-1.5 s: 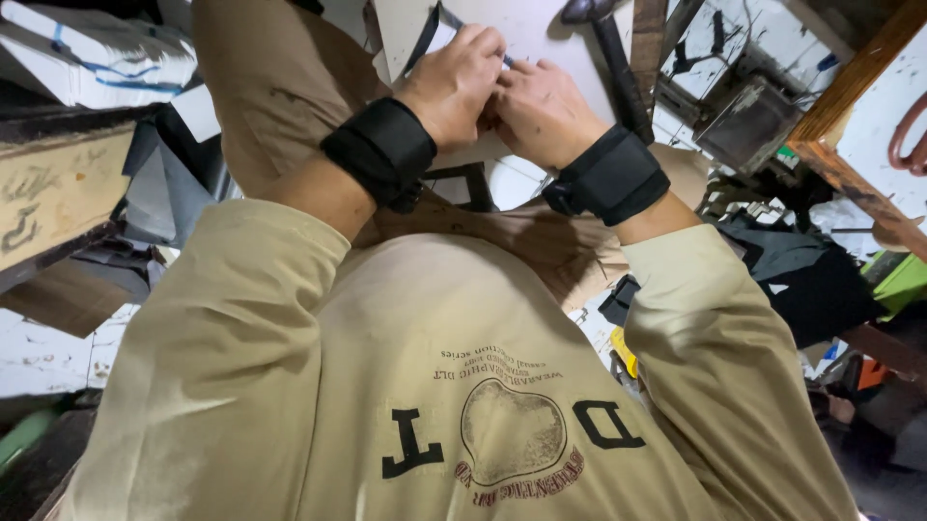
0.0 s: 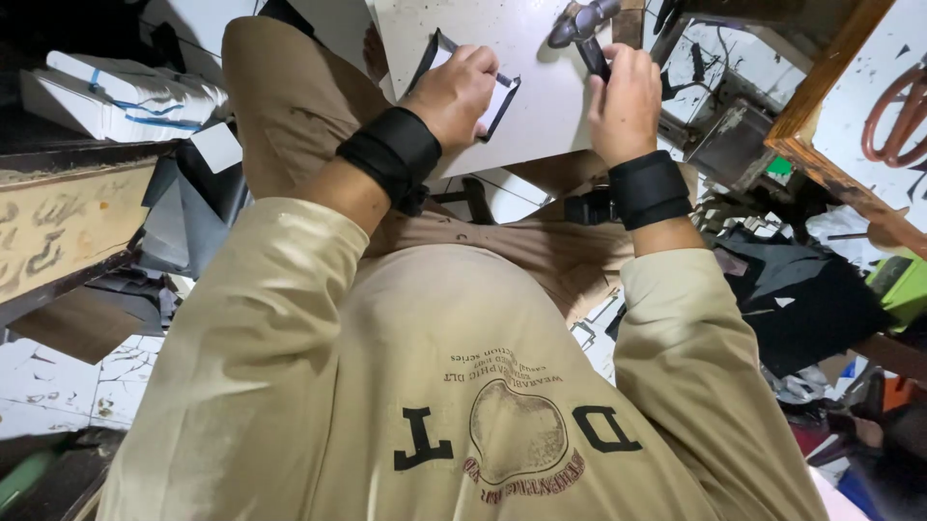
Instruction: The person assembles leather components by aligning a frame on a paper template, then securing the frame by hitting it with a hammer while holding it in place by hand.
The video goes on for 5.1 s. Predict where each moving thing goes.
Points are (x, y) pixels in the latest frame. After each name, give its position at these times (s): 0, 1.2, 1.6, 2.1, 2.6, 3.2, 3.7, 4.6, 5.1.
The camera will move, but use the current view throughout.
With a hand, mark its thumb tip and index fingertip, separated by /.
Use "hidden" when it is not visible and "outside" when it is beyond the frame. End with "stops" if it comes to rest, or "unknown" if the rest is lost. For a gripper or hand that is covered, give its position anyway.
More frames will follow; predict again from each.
black leather card holder with white backing: (478, 93) (489, 95) (494, 89) (466, 85) (539, 55) (568, 73) stops
ball-peen hammer: (595, 58) (523, 148) (525, 145) (586, 87) (602, 76) stops
left hand: (487, 128)/(476, 112) (467, 109)/(475, 113) (474, 113)/(477, 107) (466, 127)/(458, 127) (501, 35)/(516, 5) (512, 51)/outside (515, 63)/(529, 5) (517, 67)/(528, 13) (553, 68)/(573, 37)
right hand: (598, 82)/(611, 58) (515, 157)/(532, 140) (512, 153)/(530, 138) (581, 105)/(593, 80) (596, 84)/(604, 64) (602, 68)/(605, 95) (601, 66)/(601, 93) (597, 70)/(590, 90) (572, 84)/(578, 82)

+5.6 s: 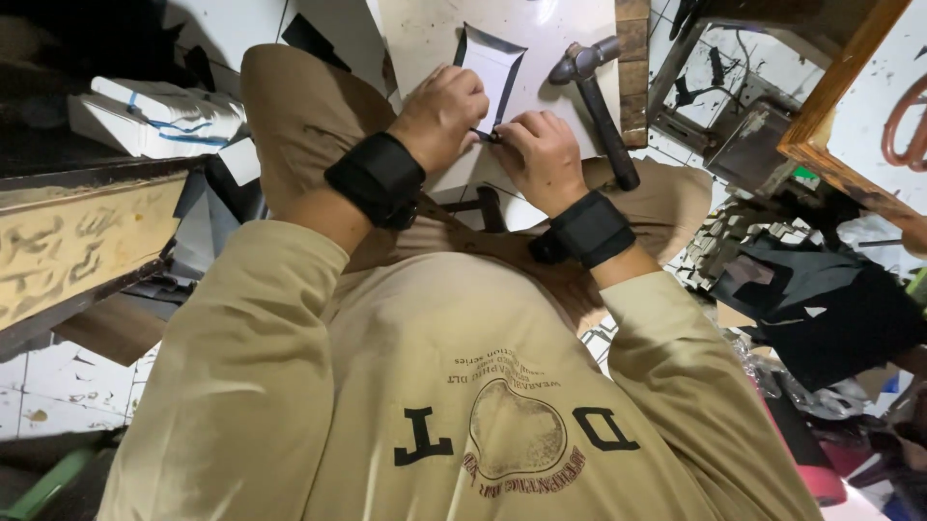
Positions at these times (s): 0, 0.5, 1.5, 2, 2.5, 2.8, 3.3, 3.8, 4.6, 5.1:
left hand: (474, 134)/(476, 115) (476, 134)/(470, 121) (465, 125)/(479, 131) (469, 124)/(470, 120) (469, 133)/(464, 118) (467, 131)/(459, 119) (467, 135)/(456, 124) (463, 134)/(458, 123) (468, 133)/(457, 124) (462, 122)/(468, 111)
right hand: (497, 148)/(499, 133) (490, 142)/(497, 141) (489, 144)/(487, 136) (484, 138)/(487, 133) (486, 146)/(480, 136) (481, 139)/(476, 134) (481, 145)/(483, 137) (490, 143)/(498, 139) (480, 143)/(476, 134) (477, 144)/(478, 133)

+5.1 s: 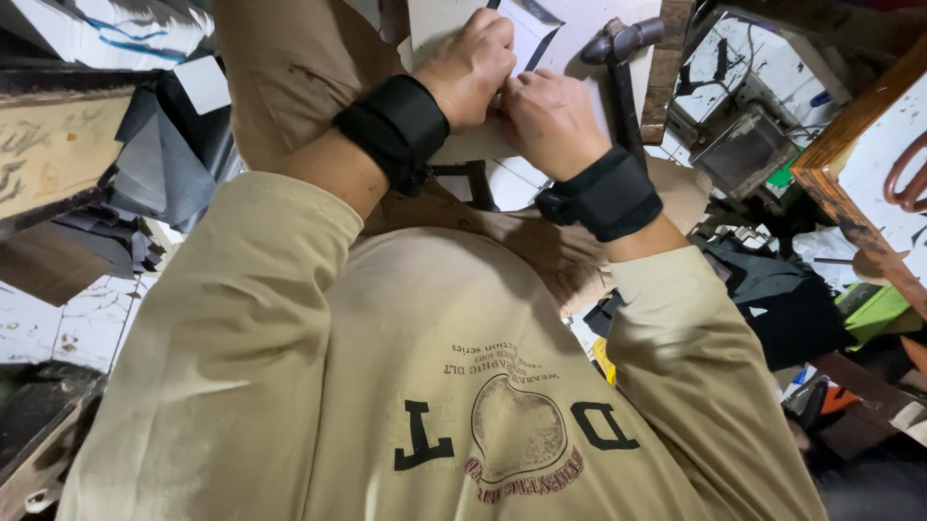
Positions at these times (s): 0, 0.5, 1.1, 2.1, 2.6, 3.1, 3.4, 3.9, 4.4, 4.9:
black leather card holder with white backing: (523, 42) (524, 49) (528, 50) (532, 46) (526, 48) (522, 47) (526, 50) (533, 47) (524, 51) (564, 68)
ball-peen hammer: (623, 93) (623, 93) (623, 93) (623, 93) (618, 76) (543, 146) (528, 133) (532, 134) (566, 112) (606, 95)
left hand: (490, 89)/(499, 79) (484, 100)/(490, 83) (494, 101)/(493, 88) (495, 97)/(494, 86) (493, 99)/(489, 80) (483, 85)/(490, 78) (486, 88)/(501, 73) (491, 81)/(507, 67) (479, 94)/(502, 80) (542, 58)/(580, 41)
right hand: (506, 119)/(510, 107) (510, 123)/(508, 114) (506, 121)/(508, 110) (509, 114)/(508, 95) (585, 82)/(612, 52) (527, 153)/(543, 136) (519, 140)/(539, 133) (522, 143)/(540, 128) (561, 119)/(572, 110) (605, 118)/(626, 91)

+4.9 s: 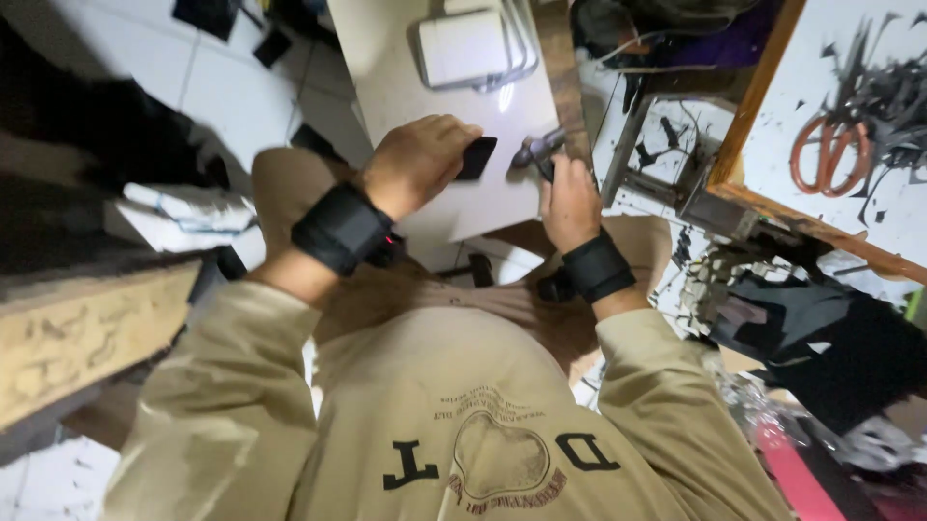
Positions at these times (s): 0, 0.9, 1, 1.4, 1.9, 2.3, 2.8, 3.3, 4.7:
black leather card holder with white backing: (472, 156) (488, 159) (487, 159) (488, 160) (488, 161) (488, 163) (488, 163) (487, 164) (495, 200)
ball-peen hammer: (549, 169) hidden hidden hidden hidden hidden hidden hidden (558, 145)
left hand: (455, 154)/(476, 137) (463, 150)/(440, 91) (460, 146)/(439, 89) (463, 143)/(448, 103) (465, 146)/(452, 107) (464, 147)/(453, 109) (464, 147)/(446, 100) (465, 148)/(447, 99) (483, 170)/(486, 145)
right hand: (545, 185)/(553, 162) (522, 146)/(545, 112) (519, 148)/(540, 115) (521, 147)/(538, 117) (520, 149)/(542, 119) (519, 149)/(541, 120) (520, 150)/(542, 120) (522, 151)/(546, 119) (508, 172)/(507, 156)

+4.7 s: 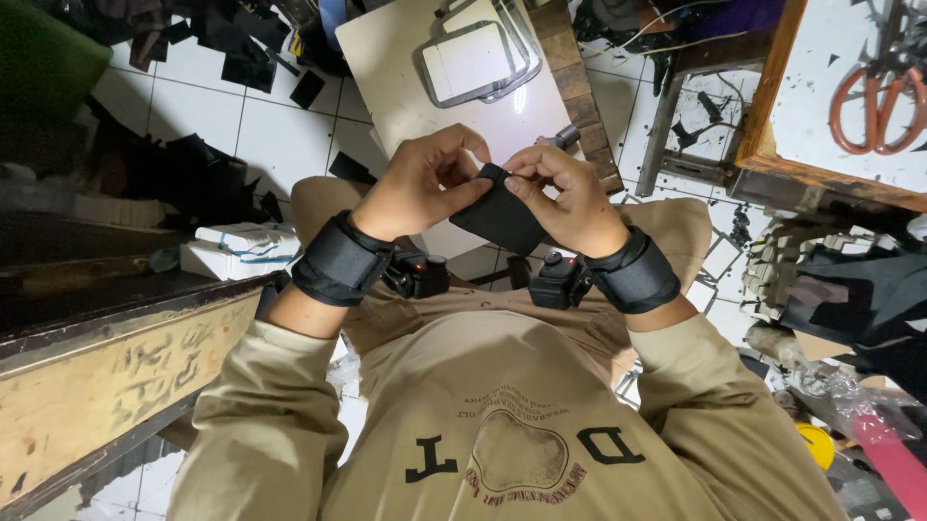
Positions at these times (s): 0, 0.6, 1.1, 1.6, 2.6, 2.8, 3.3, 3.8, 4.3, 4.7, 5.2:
black leather card holder with white backing: (500, 213) (500, 217) (489, 212) (489, 214) (482, 183) (479, 171) (481, 186) (491, 188) (494, 186) (497, 182) (493, 178)
left hand: (485, 185)/(484, 161) (484, 192)/(481, 173) (481, 182)/(477, 162) (487, 179)/(483, 165) (470, 171)/(453, 151) (466, 162)/(449, 147) (484, 211)/(477, 182) (487, 216)/(487, 188) (492, 214)/(485, 187) (491, 207)/(483, 188) (492, 215)/(496, 212)
right hand: (510, 184)/(508, 168) (506, 189)/(506, 173) (505, 182)/(505, 169) (506, 187)/(505, 173) (510, 166)/(520, 129) (506, 181)/(507, 158) (497, 224)/(494, 196) (498, 222)/(506, 218) stops

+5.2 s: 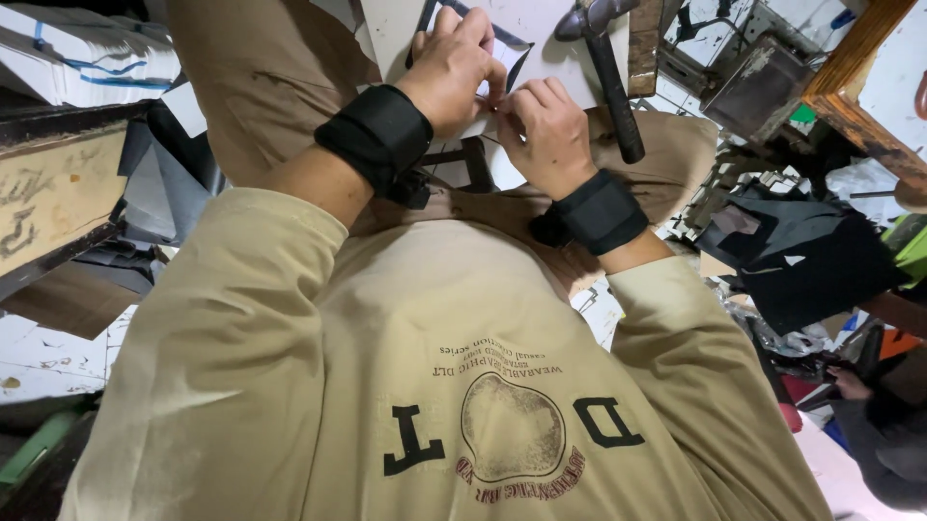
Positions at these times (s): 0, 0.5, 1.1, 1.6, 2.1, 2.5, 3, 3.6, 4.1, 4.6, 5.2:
black leather card holder with white backing: (498, 56) (506, 55) (498, 54) (505, 58) (486, 73) (486, 73) (491, 61) (492, 63) (497, 56) (498, 52) hidden
left hand: (483, 108)/(491, 106) (480, 99)/(485, 90) (483, 110)/(488, 103) (478, 102)/(482, 96) (467, 103)/(471, 72) (467, 109)/(473, 73) (466, 95)/(477, 68) (468, 110)/(474, 74) (469, 103)/(481, 64) (471, 113)/(480, 67) (467, 116)/(483, 68)
right hand: (503, 118)/(509, 113) (489, 118)/(506, 104) (505, 113)/(503, 111) (499, 111)/(502, 106) (487, 126)/(482, 118) (490, 123)/(482, 116) (491, 122)/(486, 110) (487, 122)/(483, 113) (488, 121)/(480, 113) (490, 129)/(480, 106) (492, 122)/(480, 104)

